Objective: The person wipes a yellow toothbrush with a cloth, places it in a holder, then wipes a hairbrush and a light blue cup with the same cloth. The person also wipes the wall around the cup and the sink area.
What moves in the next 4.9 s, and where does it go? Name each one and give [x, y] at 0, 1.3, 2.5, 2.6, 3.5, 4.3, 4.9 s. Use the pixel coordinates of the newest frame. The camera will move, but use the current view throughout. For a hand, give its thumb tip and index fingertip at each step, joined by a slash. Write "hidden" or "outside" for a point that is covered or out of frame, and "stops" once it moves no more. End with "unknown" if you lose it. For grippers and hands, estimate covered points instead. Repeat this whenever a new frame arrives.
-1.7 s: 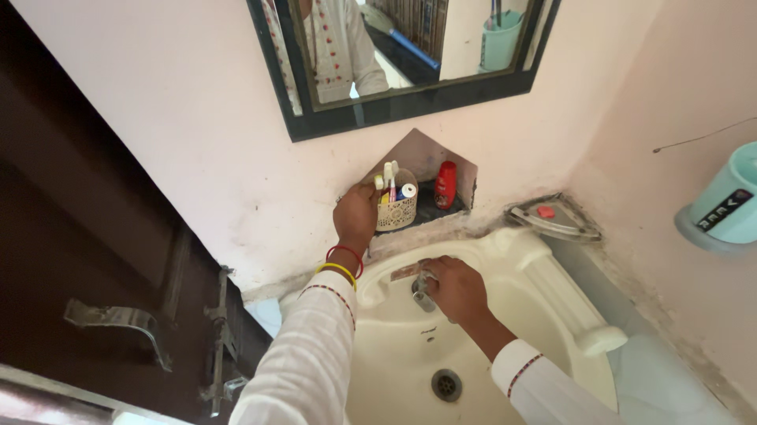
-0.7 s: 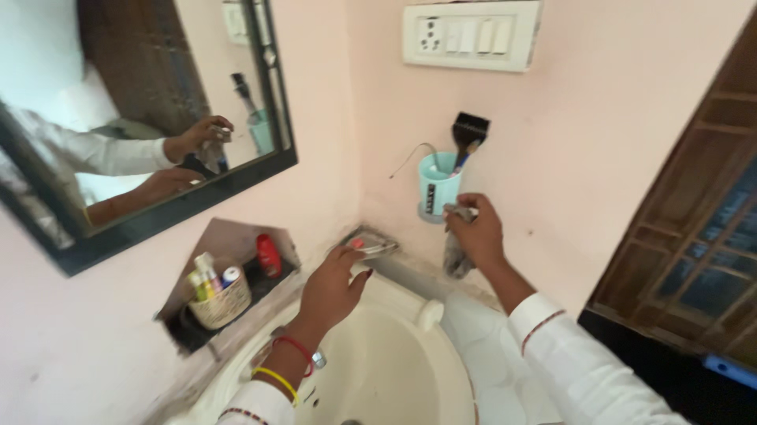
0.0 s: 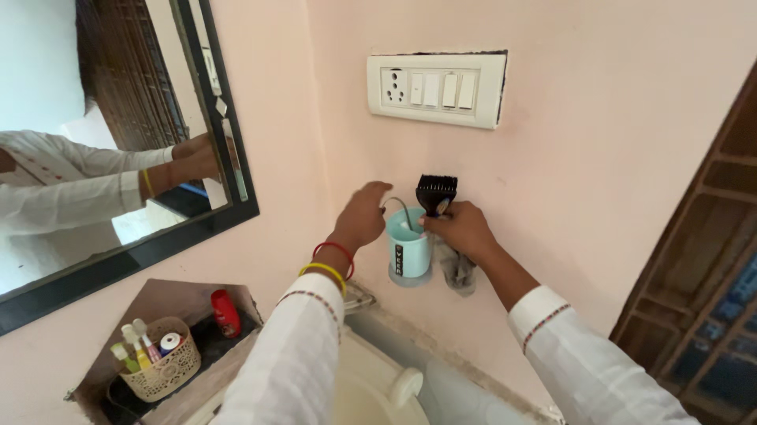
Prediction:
grey cloth: [455, 267] [335, 388] outside outside outside outside outside
bunch of black hair-dye brush and pink and blue toothbrush: [435, 207] [309, 329] [305, 412] [303, 421] outside outside [214, 402]
thin metal tongue cleaner: [396, 202] hidden [219, 423] outside outside outside outside
left hand: [381, 210]/[390, 187] [223, 349]/[222, 350] outside/[223, 407] outside/[221, 413] outside outside outside
right hand: [422, 220]/[431, 219] [300, 339]/[321, 333] [296, 424]/[308, 418] outside outside outside outside

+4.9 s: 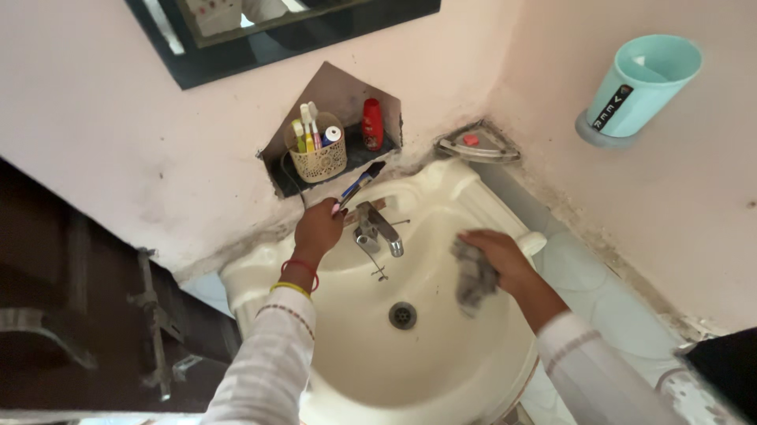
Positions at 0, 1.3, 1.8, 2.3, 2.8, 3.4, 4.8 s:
grey cloth: [473, 275] [477, 236] [621, 128] [584, 129] [603, 117] hidden [613, 118]
bunch of black hair-dye brush and pink and blue toothbrush: [356, 188] [380, 200] [427, 189] [519, 166] stops
left hand: [342, 212]/[339, 207] [348, 220]/[349, 201] [511, 106]/[510, 79] [617, 52]/[593, 23] [626, 50]/[605, 13] [630, 48]/[610, 10] [636, 53]/[604, 16]
right hand: [466, 235]/[462, 238] [469, 198]/[467, 204] [646, 80]/[647, 65] [619, 111]/[637, 84] [628, 103]/[652, 63] [638, 100]/[665, 51] [621, 137]/[611, 114]

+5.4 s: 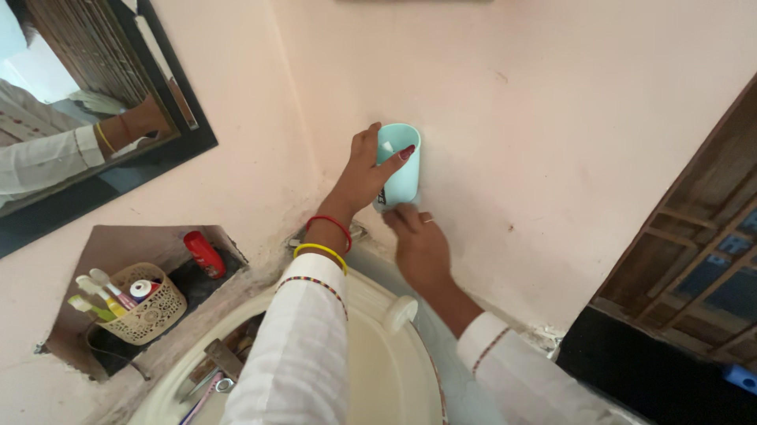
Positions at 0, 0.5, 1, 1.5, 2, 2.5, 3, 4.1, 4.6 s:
grey cloth: [395, 213] [412, 214] [416, 257] [414, 222] [421, 235] [430, 270] [395, 291] [341, 325] [361, 315]
left hand: [404, 153]/[377, 124] [401, 155]/[376, 125] [403, 157]/[376, 125] [402, 154]/[377, 124] [400, 156]/[376, 123] [379, 178]/[360, 164] [381, 258]/[371, 247] [275, 333]/[281, 319] [359, 289]/[356, 270]
right hand: [408, 235]/[389, 215] [424, 235]/[410, 206] [421, 226]/[429, 198] [416, 231]/[414, 202] [416, 231]/[410, 212] [425, 218]/[413, 214] [409, 244]/[401, 240] [371, 292]/[367, 286] [364, 265]/[350, 256]

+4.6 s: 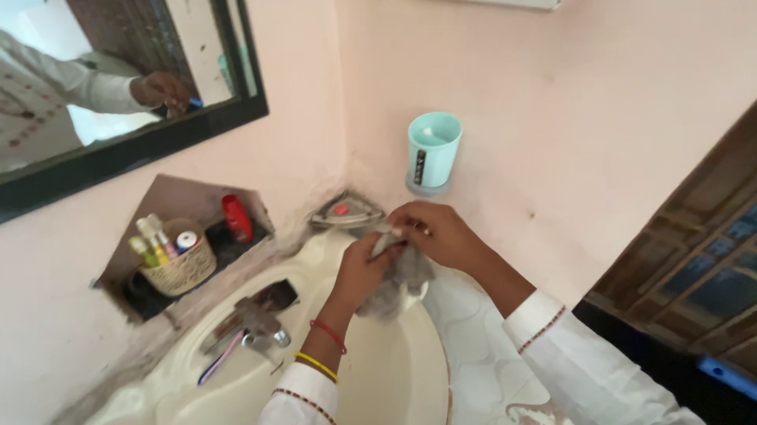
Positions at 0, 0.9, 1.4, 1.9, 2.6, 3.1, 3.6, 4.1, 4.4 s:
grey cloth: [397, 274] [394, 150] [419, 196] [410, 193] [411, 191] [405, 170] [401, 174] [395, 211] [401, 206]
left hand: [396, 252]/[392, 236] [428, 154]/[409, 134] [406, 148]/[421, 158] [422, 203]/[415, 181] [420, 206]/[421, 180] [406, 175]/[416, 161] [405, 182]/[411, 166] [394, 185]/[398, 188] [403, 178]/[405, 180]
right hand: [406, 228]/[393, 219] [434, 162]/[437, 100] [435, 171]/[433, 110] [430, 173]/[429, 112] [434, 171]/[430, 112] [434, 170]/[429, 112] [428, 168]/[431, 110] [423, 171]/[425, 115] [424, 172]/[425, 114]

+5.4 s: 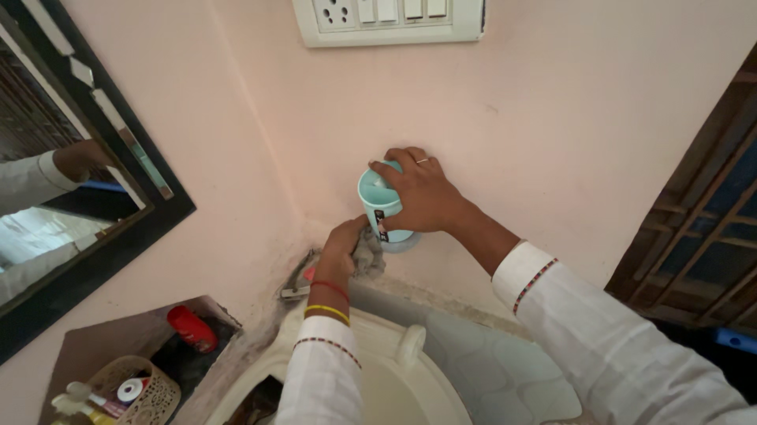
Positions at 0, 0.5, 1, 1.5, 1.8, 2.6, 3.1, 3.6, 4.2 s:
grey cloth: [368, 254] [372, 277] [359, 257] [398, 302] [437, 298] [436, 245] [422, 238] [418, 232] [426, 233]
left hand: [371, 212]/[377, 224] [370, 241]/[373, 247] [368, 225]/[369, 239] [392, 262]/[394, 270] [397, 257]/[420, 248] [403, 216]/[370, 198] [392, 212]/[358, 201] [394, 210]/[360, 199] [395, 216]/[374, 209]
right hand: [386, 230]/[371, 165] [385, 231]/[373, 167] [384, 237]/[373, 171] [381, 231]/[379, 159] [423, 266]/[424, 246] [438, 254]/[430, 230] [430, 248]/[417, 232] [430, 243]/[414, 229] [438, 243]/[420, 227]

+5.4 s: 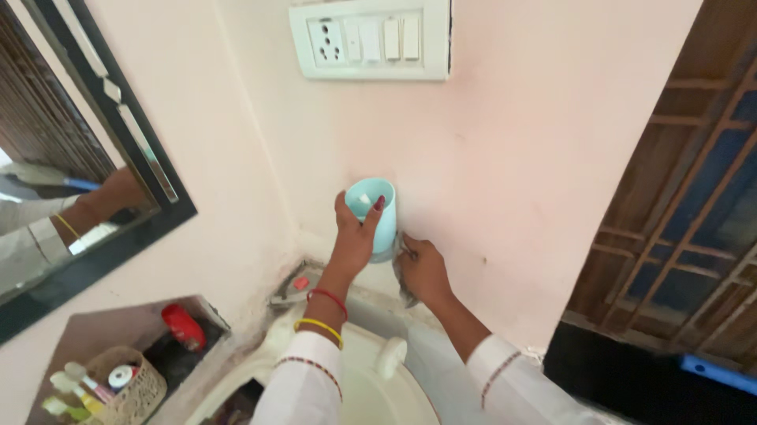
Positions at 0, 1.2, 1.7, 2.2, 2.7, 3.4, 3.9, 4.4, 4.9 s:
grey cloth: [403, 275] [396, 274] [383, 233] [393, 258] [386, 238] [407, 246] [390, 257] stops
right hand: [402, 255]/[405, 234] [401, 265]/[402, 245] [389, 247]/[388, 215] [402, 239]/[400, 219] [398, 234]/[399, 209] [411, 253]/[404, 239] [398, 272]/[388, 256] [401, 268]/[382, 252] [396, 271]/[377, 254]

